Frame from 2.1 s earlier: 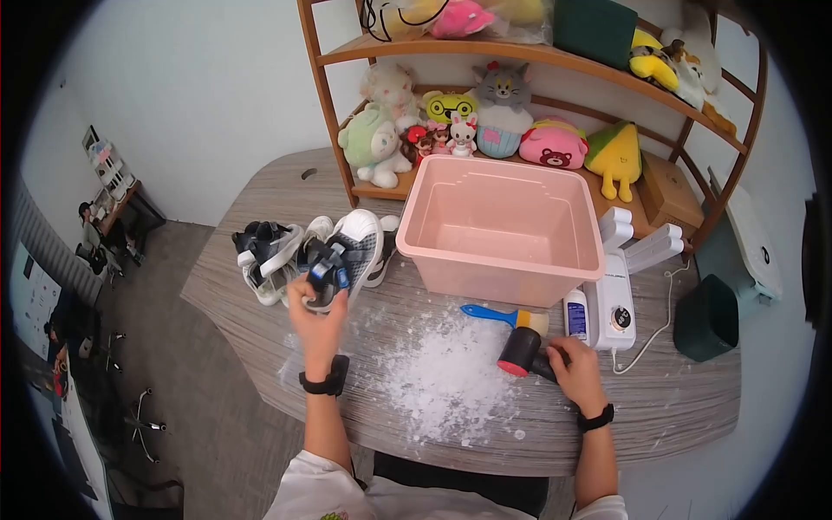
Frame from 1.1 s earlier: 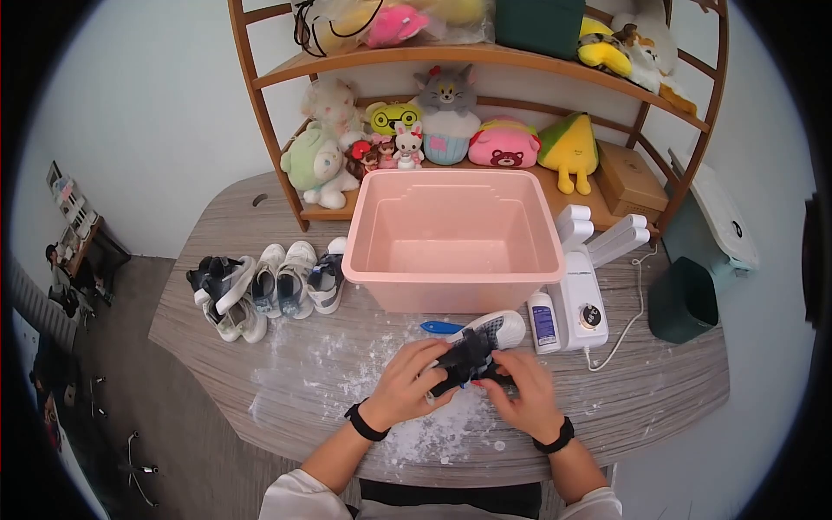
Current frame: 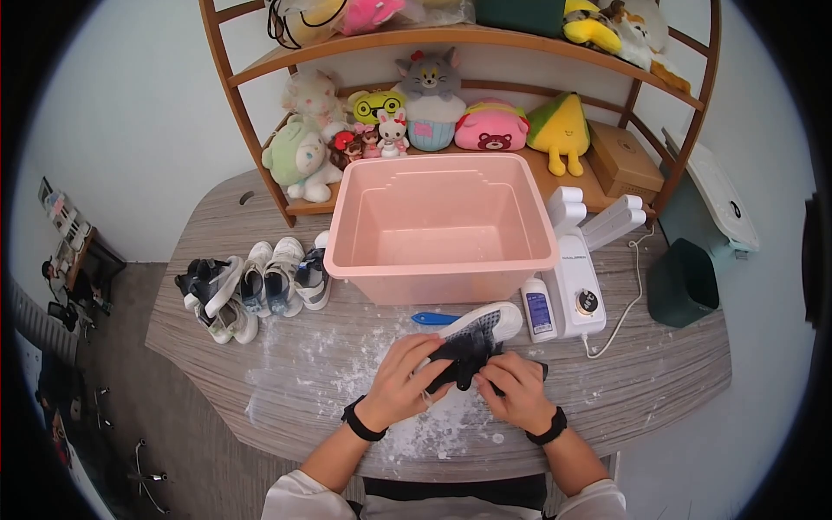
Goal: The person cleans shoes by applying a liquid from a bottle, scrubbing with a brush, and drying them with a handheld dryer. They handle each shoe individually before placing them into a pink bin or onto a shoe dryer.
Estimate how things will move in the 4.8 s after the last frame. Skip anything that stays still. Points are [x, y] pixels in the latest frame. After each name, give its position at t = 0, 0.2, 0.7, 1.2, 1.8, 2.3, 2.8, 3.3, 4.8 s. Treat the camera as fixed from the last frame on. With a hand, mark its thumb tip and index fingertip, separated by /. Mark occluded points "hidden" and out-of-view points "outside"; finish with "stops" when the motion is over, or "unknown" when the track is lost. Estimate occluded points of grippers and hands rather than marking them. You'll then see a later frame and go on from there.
black mesh sneaker with white toe and blue straps: [468, 346] [464, 342] [459, 337] [460, 341] [457, 347] [462, 342] [453, 338] [445, 332] [426, 338]
left hand: [447, 383]/[447, 362] [447, 378]/[439, 346] [444, 376]/[442, 349] [442, 374]/[436, 341] [436, 376]/[430, 341] [451, 381]/[439, 343] [428, 369]/[428, 338] [429, 366]/[427, 331] [412, 357]/[401, 321]
right hand: [477, 378]/[482, 372] [492, 366]/[499, 360] [463, 387]/[482, 360] [498, 358]/[502, 345] [505, 354]/[504, 341] [468, 379]/[479, 363] [500, 360]/[507, 346] [486, 371]/[494, 351] [478, 397]/[479, 349]

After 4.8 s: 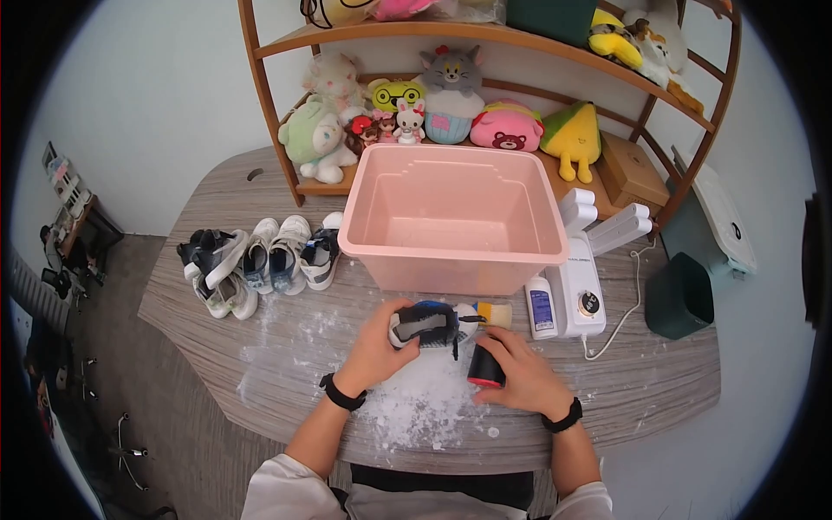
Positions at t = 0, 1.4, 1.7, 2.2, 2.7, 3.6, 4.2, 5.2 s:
black mesh sneaker with white toe and blue straps: [432, 325] [398, 322] [393, 320] [398, 319] [418, 319] [431, 323] [437, 322] [431, 327]
blue-handled paintbrush: [478, 312] hidden hidden [462, 316] [556, 321] [482, 349] [464, 364] [507, 342]
black and red handheld dryer: [491, 365] [516, 362] stops
left hand: [416, 344]/[408, 305] [380, 329]/[368, 303] [374, 328]/[361, 303] [373, 328]/[363, 302] [399, 336]/[381, 301] [435, 361]/[406, 310] [435, 367]/[409, 311] [423, 347]/[407, 311]
right hand: [479, 388]/[484, 340] [474, 321]/[467, 307] [466, 316]/[458, 306] [485, 315]/[478, 300] [553, 323]/[559, 310] [492, 352]/[490, 343] [473, 367]/[471, 354] [506, 335]/[510, 331]

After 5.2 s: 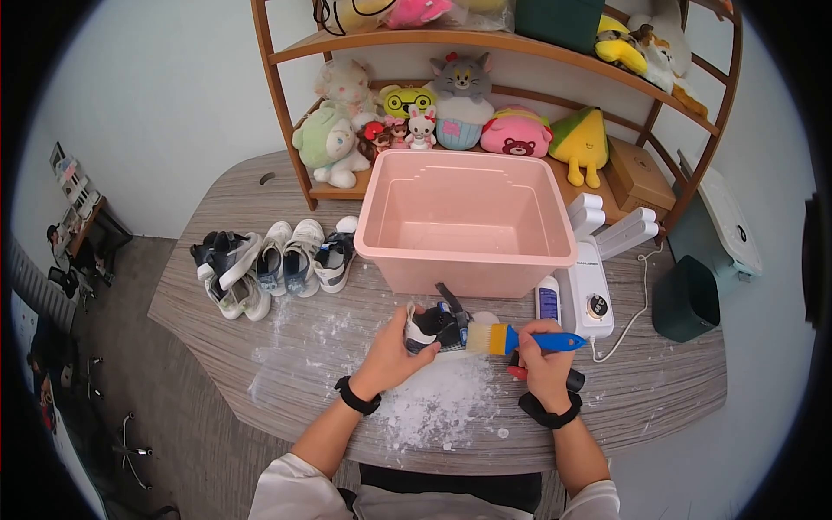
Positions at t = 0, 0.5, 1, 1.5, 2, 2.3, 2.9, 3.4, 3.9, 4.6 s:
blue-handled paintbrush: [520, 341] [524, 331] [527, 330] [531, 325] [543, 324] [515, 348] [526, 338] [520, 344] [509, 350] [527, 334]
left hand: [436, 348]/[420, 313] [432, 354]/[427, 318] [428, 355]/[433, 329] [423, 354]/[433, 327] [426, 351]/[430, 323] [432, 353]/[430, 328] [434, 351]/[427, 330] [446, 363]/[427, 330] [446, 368]/[427, 333] [424, 356]/[432, 334]
right hand: [517, 337]/[521, 332] [522, 327]/[524, 326] [524, 325]/[527, 323] [537, 319]/[536, 317] [546, 319]/[544, 319] [512, 348]/[512, 346] [524, 332]/[525, 333] [519, 341]/[520, 341] [507, 348]/[507, 344] [527, 328]/[527, 329]

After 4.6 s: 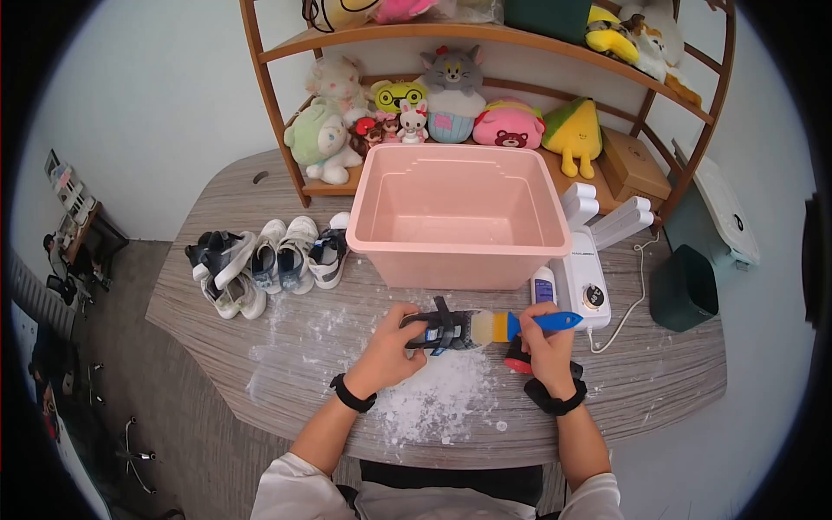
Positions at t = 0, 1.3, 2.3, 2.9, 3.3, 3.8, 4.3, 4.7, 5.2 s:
black mesh sneaker with white toe and blue straps: [443, 331] [443, 327] [436, 359] [436, 362] [436, 364] [439, 363] [439, 358] [437, 356] [427, 356]
blue-handled paintbrush: [523, 325] [521, 328] [506, 342] [521, 330] [528, 327] [534, 318] [534, 320] [518, 325] [505, 338]
left hand: [420, 350]/[427, 327] [430, 349]/[429, 330] [441, 362]/[432, 356] [436, 366]/[435, 353] [425, 374]/[429, 361] [421, 376]/[423, 366] [422, 369]/[425, 358] [431, 360]/[420, 355] [432, 346]/[418, 350]
right hand: [522, 319]/[522, 321] [520, 323]/[522, 323] [499, 343]/[504, 335] [518, 329]/[521, 324] [530, 318]/[530, 317] [540, 307]/[538, 308] [544, 308]/[540, 310] [516, 327]/[519, 319] [500, 338]/[503, 330]

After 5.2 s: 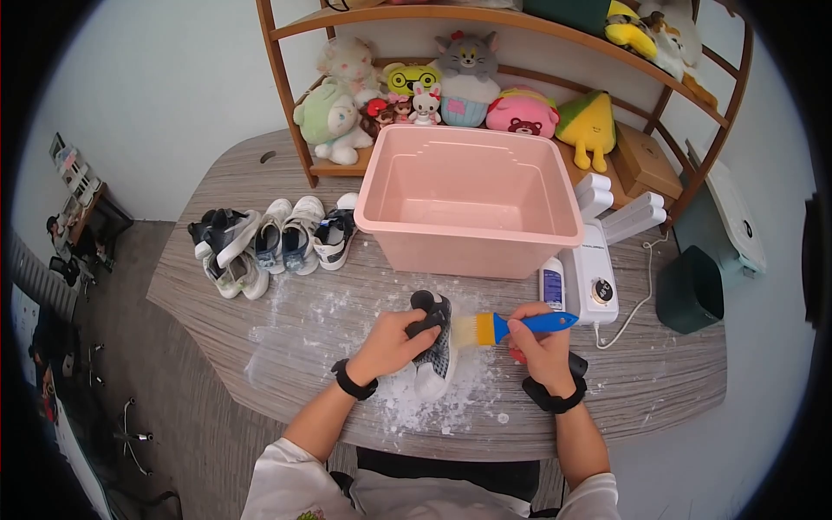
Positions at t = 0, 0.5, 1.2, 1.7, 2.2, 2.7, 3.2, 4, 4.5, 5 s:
blue-handled paintbrush: [512, 328] [503, 345] [508, 324] [479, 341] [474, 346] [465, 344] stops
white cleaner bottle with blue label: [553, 286] [553, 286] [553, 286] [553, 286] [553, 286] [544, 286] [535, 293] [513, 305] [489, 303] [490, 307]
left hand: [437, 332]/[422, 337] [437, 327]/[419, 330] [433, 332]/[419, 333] [425, 324]/[415, 320] [426, 318]/[408, 321] [426, 316]/[407, 320] [420, 320]/[411, 318] [433, 339]/[433, 326] stops
right hand: [507, 327]/[510, 319] [497, 348]/[500, 338] [502, 329]/[506, 320] [486, 356]/[477, 347] [486, 361]/[475, 350] [559, 311]/[541, 291] [557, 300]/[536, 280] [513, 319]/[530, 287] [486, 319]/[498, 296] [489, 319]/[503, 298]

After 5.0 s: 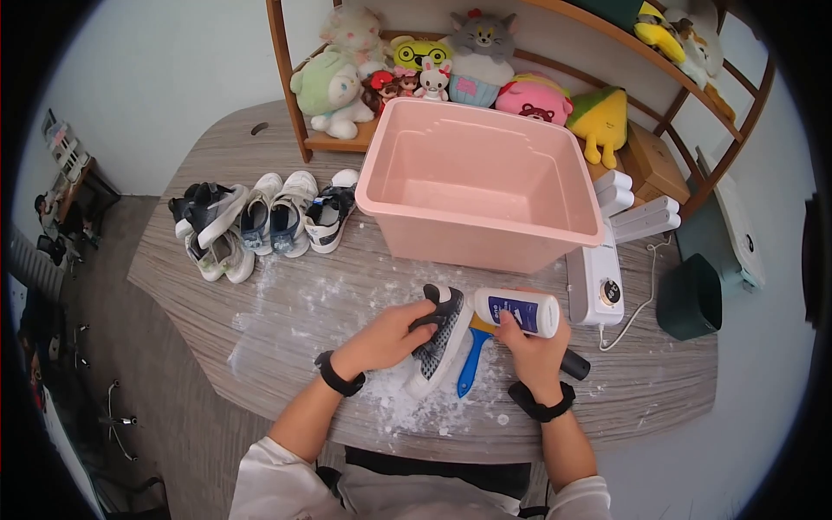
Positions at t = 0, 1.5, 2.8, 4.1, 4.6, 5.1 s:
white cleaner bottle with blue label: [514, 311] [512, 335] [511, 349] [508, 379] [506, 393] [506, 396]
right hand: [499, 317]/[514, 295] [493, 349]/[506, 317] [496, 364]/[503, 330] [493, 396]/[492, 366] [487, 408]/[477, 385] [486, 409]/[475, 387]

